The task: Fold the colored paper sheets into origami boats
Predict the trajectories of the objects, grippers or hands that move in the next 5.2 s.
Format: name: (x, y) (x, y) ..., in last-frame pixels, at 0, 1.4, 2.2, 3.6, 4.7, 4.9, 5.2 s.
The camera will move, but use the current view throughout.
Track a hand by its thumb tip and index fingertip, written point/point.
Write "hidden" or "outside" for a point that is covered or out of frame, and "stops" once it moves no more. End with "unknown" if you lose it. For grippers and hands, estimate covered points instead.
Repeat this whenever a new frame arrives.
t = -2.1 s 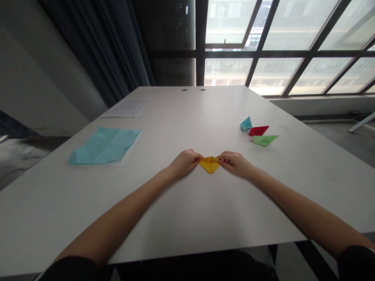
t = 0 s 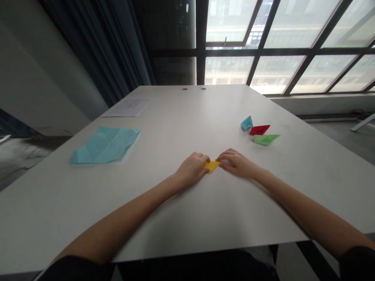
yellow origami paper boat: (212, 166) (212, 153) (213, 157) stops
left hand: (209, 170)/(210, 164) (211, 160)/(203, 151) (215, 167)/(213, 160) (208, 153)/(208, 152) (202, 158)/(206, 155) (203, 158)/(208, 156) (203, 160)/(208, 159)
right hand: (221, 165)/(216, 162) (222, 156)/(219, 152) (219, 158)/(218, 154) (223, 156)/(219, 152) (225, 158)/(220, 156) (223, 158)/(217, 157) (220, 158)/(210, 151)

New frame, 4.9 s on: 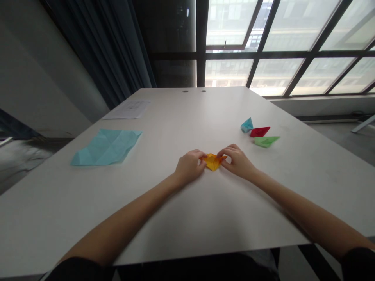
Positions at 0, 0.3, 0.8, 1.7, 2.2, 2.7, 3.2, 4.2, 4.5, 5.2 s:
yellow origami paper boat: (213, 162) (213, 161) (212, 164) (208, 158) (206, 153) (205, 153) (201, 151) (202, 149) stops
left hand: (204, 161)/(208, 159) (204, 162)/(209, 161) (203, 162)/(205, 155) (206, 156)/(205, 149) (206, 156)/(206, 149) (206, 154)/(206, 149) (201, 150)/(200, 149) (199, 148)/(199, 151) (199, 147)/(199, 151) (203, 151)/(202, 149)
right hand: (223, 160)/(218, 159) (221, 160)/(211, 154) (217, 162)/(210, 160) (211, 160)/(214, 161) (207, 158)/(210, 161) (207, 155)/(204, 154) (204, 159)/(203, 151) (204, 157)/(206, 155) (205, 159)/(207, 156) (209, 161)/(210, 162)

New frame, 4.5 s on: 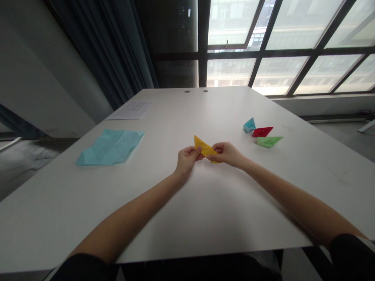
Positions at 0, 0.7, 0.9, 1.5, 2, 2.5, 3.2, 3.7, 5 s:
yellow origami paper boat: (206, 149) (207, 149) (208, 149) (212, 158) (213, 162) (214, 165) (215, 166) (216, 163) (220, 159)
left hand: (202, 147)/(202, 151) (206, 151)/(205, 149) (205, 150)/(206, 149) (203, 156)/(205, 155) (203, 159)/(207, 159) (206, 160)/(208, 159) (208, 160)/(209, 160) (205, 158)/(207, 158) unknown
right hand: (208, 159)/(210, 156) (212, 161)/(213, 162) (214, 160)/(216, 160) (217, 161)/(214, 153) (218, 163)/(214, 160) (218, 165)/(215, 163) (218, 165)/(214, 164) (218, 161)/(213, 158) (228, 157)/(225, 159)

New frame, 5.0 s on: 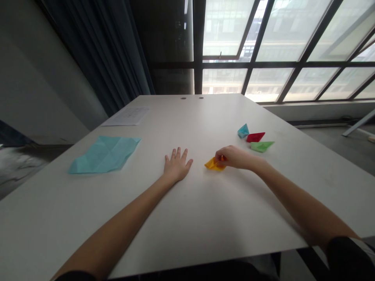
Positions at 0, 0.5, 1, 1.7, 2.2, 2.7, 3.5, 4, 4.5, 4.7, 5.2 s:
yellow origami paper boat: (215, 165) (247, 162) (241, 166) (241, 165) (272, 160) (270, 157) (265, 151) stops
light blue paper sheet: (106, 155) (106, 155) (106, 155) (106, 155) (106, 155) (106, 155) (106, 155) (106, 155) (135, 152) (177, 159) (201, 163)
right hand: (223, 162)/(220, 165) (257, 161)/(252, 162) (247, 165)/(240, 167) (248, 165)/(244, 169) (276, 159)/(270, 160) unknown

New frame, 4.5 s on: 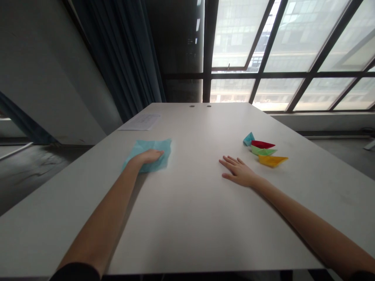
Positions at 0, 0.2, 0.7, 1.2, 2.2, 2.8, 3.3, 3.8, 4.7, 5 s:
light blue paper sheet: (148, 155) (185, 164) (208, 169) (211, 169) (213, 167) (215, 178) (219, 178) (216, 177) (212, 187) (211, 176)
left hand: (165, 151)/(162, 153) (192, 170)/(195, 161) (205, 172)/(206, 161) (194, 165)/(188, 149) (191, 163)/(192, 163) (192, 161)/(197, 162) (211, 177)/(208, 174) (214, 187)/(209, 167) (212, 179)/(209, 172) (212, 169)/(207, 164)
right hand: (223, 176)/(219, 161) (226, 168)/(222, 161) (226, 171)/(225, 159) (231, 167)/(230, 159) (231, 170)/(230, 167) (237, 169)/(227, 170) (230, 174)/(224, 169) (224, 184)/(219, 167) (228, 190)/(218, 165) (226, 171)/(228, 150)

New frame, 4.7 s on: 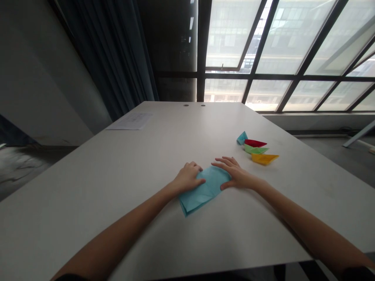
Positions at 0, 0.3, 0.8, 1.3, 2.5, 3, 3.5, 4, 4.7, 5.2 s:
light blue paper sheet: (206, 188) (205, 177) (213, 165) (214, 172) (209, 168) (210, 175) (213, 170) (217, 165) (205, 165) (207, 164)
left hand: (206, 180)/(203, 172) (206, 169)/(201, 164) (204, 162)/(203, 161) (207, 167)/(206, 165) (202, 178)/(199, 154) (201, 169)/(199, 153) (205, 170)/(202, 158) (200, 165)/(199, 162) (178, 163)/(180, 162) (178, 161)/(179, 161)
right hand: (222, 190)/(213, 165) (221, 171)/(222, 150) (223, 164)/(220, 161) (221, 169)/(217, 157) (225, 165)/(220, 157) (222, 171)/(222, 172) (223, 165)/(228, 168) (234, 152)/(230, 155) (231, 166)/(230, 162) (232, 163)/(230, 162)

